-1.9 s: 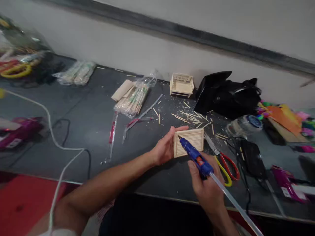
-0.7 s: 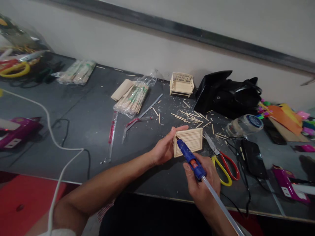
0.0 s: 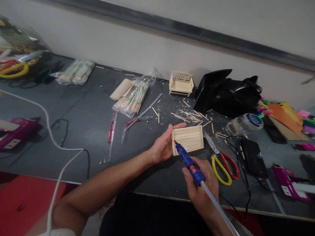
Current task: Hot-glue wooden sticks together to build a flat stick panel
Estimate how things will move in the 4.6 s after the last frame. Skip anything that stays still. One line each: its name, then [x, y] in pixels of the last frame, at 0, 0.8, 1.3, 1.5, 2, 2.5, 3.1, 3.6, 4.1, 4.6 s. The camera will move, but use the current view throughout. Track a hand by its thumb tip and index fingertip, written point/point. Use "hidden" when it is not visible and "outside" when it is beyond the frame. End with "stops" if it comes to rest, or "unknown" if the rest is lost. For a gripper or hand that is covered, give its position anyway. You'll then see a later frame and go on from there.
wooden stick panel: [188, 140] [188, 139] [188, 141] [188, 140] [188, 139] [192, 145] stops
blue hot glue gun: [190, 166] [194, 173] [190, 158] [190, 163] [192, 174] [198, 167] [197, 162] [198, 171] [201, 154] [202, 156]
left hand: [173, 123]/[187, 125] [171, 122]/[185, 124] [174, 123]/[187, 126] [173, 123]/[186, 125] [170, 123]/[185, 125] [175, 124]/[190, 128] [175, 125]/[190, 129] [174, 124]/[190, 129] [176, 126]/[192, 130] [181, 131]/[194, 134]
right hand: [185, 168]/[187, 160] [188, 175]/[190, 167] [185, 161]/[187, 152] [185, 166]/[187, 157] [186, 177]/[188, 168] [195, 171]/[192, 164] [194, 167]/[189, 163] [196, 175]/[192, 171] [197, 158]/[193, 154] [199, 162]/[197, 156]

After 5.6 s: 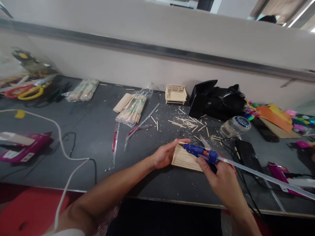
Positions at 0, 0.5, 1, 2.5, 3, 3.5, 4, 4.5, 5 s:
wooden stick panel: [190, 157] [192, 155] [189, 148] [186, 146] [186, 146] [186, 147] [186, 146] stops
blue hot glue gun: [200, 153] [207, 158] [202, 169] [192, 153] [193, 154] [194, 154] [196, 153] [188, 159] [187, 160]
left hand: [179, 139]/[190, 141] [177, 136]/[189, 141] [172, 132]/[188, 136] [171, 131]/[183, 135] [172, 132]/[184, 136] [172, 132]/[184, 135] [172, 131]/[184, 134] stops
right hand: [199, 157]/[196, 154] [204, 163]/[199, 160] [197, 176]/[194, 169] [189, 156]/[187, 162] [190, 158]/[187, 162] [191, 158]/[188, 162] [191, 157]/[189, 158] [183, 162]/[186, 157] [183, 165]/[187, 158]

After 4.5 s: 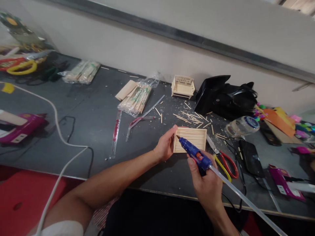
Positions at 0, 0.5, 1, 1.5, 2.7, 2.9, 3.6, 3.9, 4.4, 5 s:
wooden stick panel: [190, 140] [190, 141] [190, 141] [190, 142] [188, 140] [188, 140] [188, 138] [187, 138] [185, 135] [188, 137]
blue hot glue gun: [196, 155] [195, 157] [194, 160] [197, 152] [189, 161] [189, 162] [188, 165] [187, 168] [184, 172] [197, 159]
left hand: [178, 124]/[189, 129] [178, 124]/[189, 128] [178, 124]/[189, 129] [179, 125]/[188, 130] [178, 123]/[187, 127] [177, 123]/[186, 127] [175, 123]/[186, 126] [174, 123]/[185, 124] [170, 122]/[182, 120] [175, 123]/[186, 125]
right hand: [191, 158]/[193, 153] [190, 161]/[194, 154] [190, 164]/[194, 156] [192, 156]/[195, 150] [184, 165]/[188, 154] [184, 165]/[188, 156] [184, 168]/[187, 159] [183, 171]/[186, 161] [184, 174]/[185, 166] [191, 162]/[194, 155]

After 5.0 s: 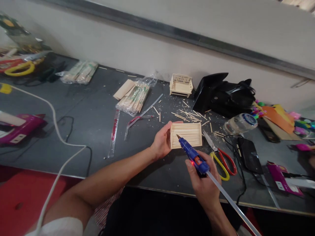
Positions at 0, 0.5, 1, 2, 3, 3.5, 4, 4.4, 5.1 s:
wooden stick panel: [186, 135] [185, 135] [184, 135] [190, 140] [187, 147] [178, 150] stops
blue hot glue gun: [194, 156] [183, 157] [180, 165] [201, 144] [226, 132] [200, 137] [192, 140] [190, 141] [189, 140]
left hand: [173, 121]/[183, 123] [175, 120]/[182, 123] [173, 121]/[182, 122] [176, 122]/[186, 127] [179, 128]/[179, 134] [174, 129]/[173, 132] [171, 130]/[172, 134] stops
right hand: [188, 159]/[192, 153] [183, 161]/[184, 152] [181, 168]/[181, 159] [196, 147]/[193, 151] [220, 136]/[217, 136] [200, 140]/[198, 129] [192, 145]/[191, 131] [190, 146]/[189, 131] [189, 144]/[188, 132]

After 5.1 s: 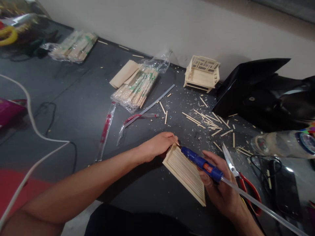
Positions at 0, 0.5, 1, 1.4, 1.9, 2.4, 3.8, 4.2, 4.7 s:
blue hot glue gun: [203, 165] [204, 165] [204, 166] [205, 166] [206, 166] [208, 167] [212, 170] [213, 171] [214, 172]
right hand: [203, 171]/[204, 151] [204, 171]/[204, 153] [203, 171]/[204, 155] [204, 171]/[205, 157] [206, 171]/[206, 158] [208, 173]/[208, 159] [211, 174]/[211, 164] [212, 175]/[213, 166] [214, 175]/[215, 170]

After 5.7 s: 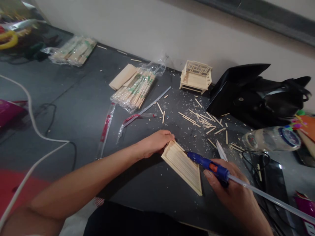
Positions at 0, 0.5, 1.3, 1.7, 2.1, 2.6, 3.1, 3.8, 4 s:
blue hot glue gun: [209, 166] [209, 169] [209, 170] [210, 170] [211, 172] [213, 173] [214, 174] [217, 176] [218, 177]
right hand: [208, 170]/[208, 165] [202, 173]/[208, 174] [202, 171]/[210, 177] [203, 172]/[210, 179] [205, 173]/[211, 181] [206, 174]/[213, 181] [208, 176]/[215, 183] [209, 180]/[218, 186] [210, 180]/[221, 188]

